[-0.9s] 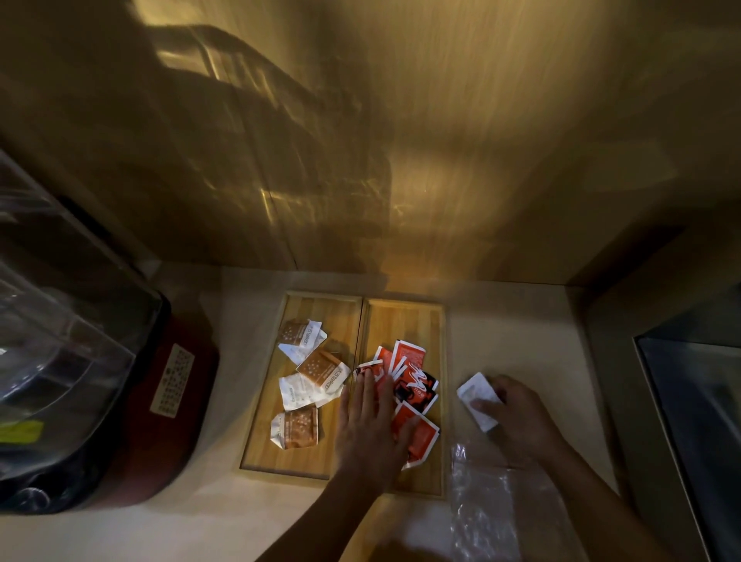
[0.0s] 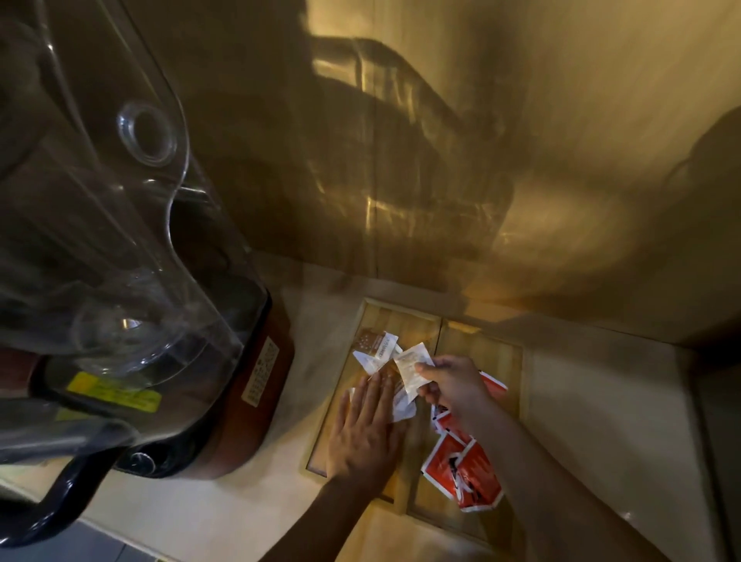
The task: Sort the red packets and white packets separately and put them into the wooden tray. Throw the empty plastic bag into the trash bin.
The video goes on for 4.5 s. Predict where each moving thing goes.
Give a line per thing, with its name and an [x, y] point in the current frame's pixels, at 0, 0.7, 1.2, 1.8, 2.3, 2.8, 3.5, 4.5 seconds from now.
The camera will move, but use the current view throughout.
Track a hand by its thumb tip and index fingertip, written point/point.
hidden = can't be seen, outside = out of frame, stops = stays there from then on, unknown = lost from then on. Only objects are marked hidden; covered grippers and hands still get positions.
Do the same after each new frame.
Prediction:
left hand: [402, 416]/[387, 398] [421, 402]/[401, 372] [537, 539]/[524, 489] outside outside/[570, 505] [534, 546]/[539, 553] outside outside
right hand: [416, 369]/[418, 373] [430, 371]/[434, 369] [589, 499]/[587, 499] outside outside outside outside outside

